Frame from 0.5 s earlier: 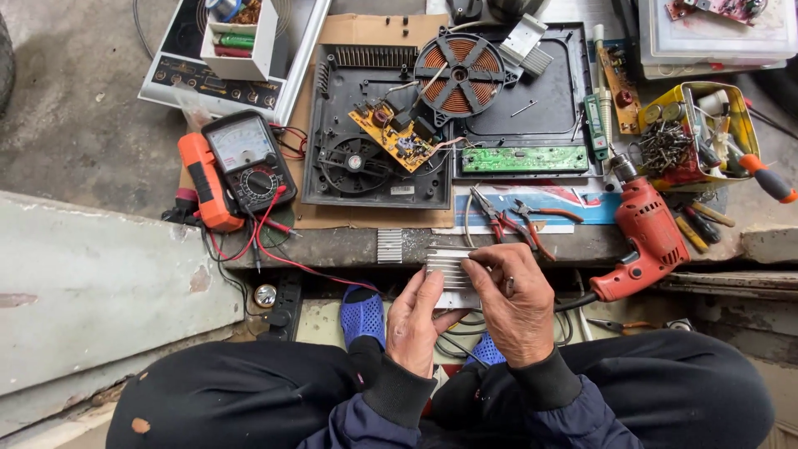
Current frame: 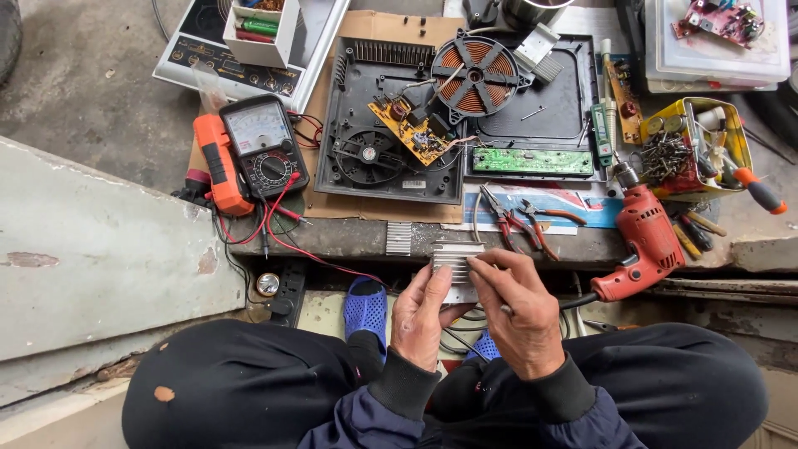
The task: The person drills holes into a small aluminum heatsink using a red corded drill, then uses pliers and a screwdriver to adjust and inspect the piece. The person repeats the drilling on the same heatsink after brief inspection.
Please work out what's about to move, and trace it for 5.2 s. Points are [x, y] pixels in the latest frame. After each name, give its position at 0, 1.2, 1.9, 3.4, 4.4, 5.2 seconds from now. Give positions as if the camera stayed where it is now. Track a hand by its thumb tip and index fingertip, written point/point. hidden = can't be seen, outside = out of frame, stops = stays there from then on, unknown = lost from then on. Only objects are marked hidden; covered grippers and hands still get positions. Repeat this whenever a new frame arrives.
small finned aluminum heatsink: [456, 272] [449, 259] [449, 251] [415, 252] [411, 253] [421, 256]
red corded drill: [646, 233] [646, 233] [648, 234] [552, 339] [519, 349] [532, 353]
orange-handled screwdriver: hidden [553, 226] [540, 187] stops
left hand: [442, 276]/[452, 259] [437, 258]/[446, 248] [438, 244]/[444, 241] [412, 264]/[405, 241] [401, 251]/[398, 239] [415, 256]/[414, 243]
right hand: [474, 280]/[472, 264] [552, 223]/[557, 217] [674, 264]/[645, 265] [578, 383]/[569, 326] [540, 362]/[543, 321] [548, 366]/[551, 333]

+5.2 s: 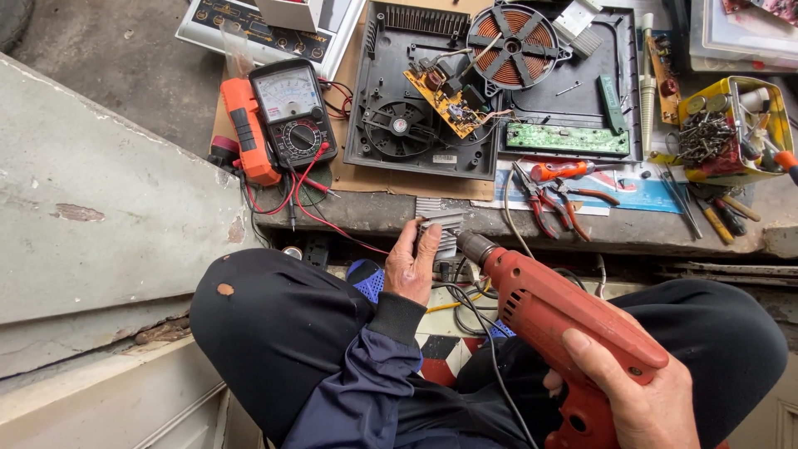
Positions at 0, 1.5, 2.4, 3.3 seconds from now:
small finned aluminum heatsink: [440, 233] [417, 233] [393, 243] [405, 214]
red corded drill: [567, 324] [509, 336] [489, 306] [569, 232]
left hand: [434, 231]/[432, 220] [402, 218]/[404, 234] [391, 250]/[387, 239] [384, 211]/[381, 202]
right hand: [574, 344]/[576, 312] [497, 377]/[525, 315] [481, 349]/[500, 298] [597, 243]/[581, 235]

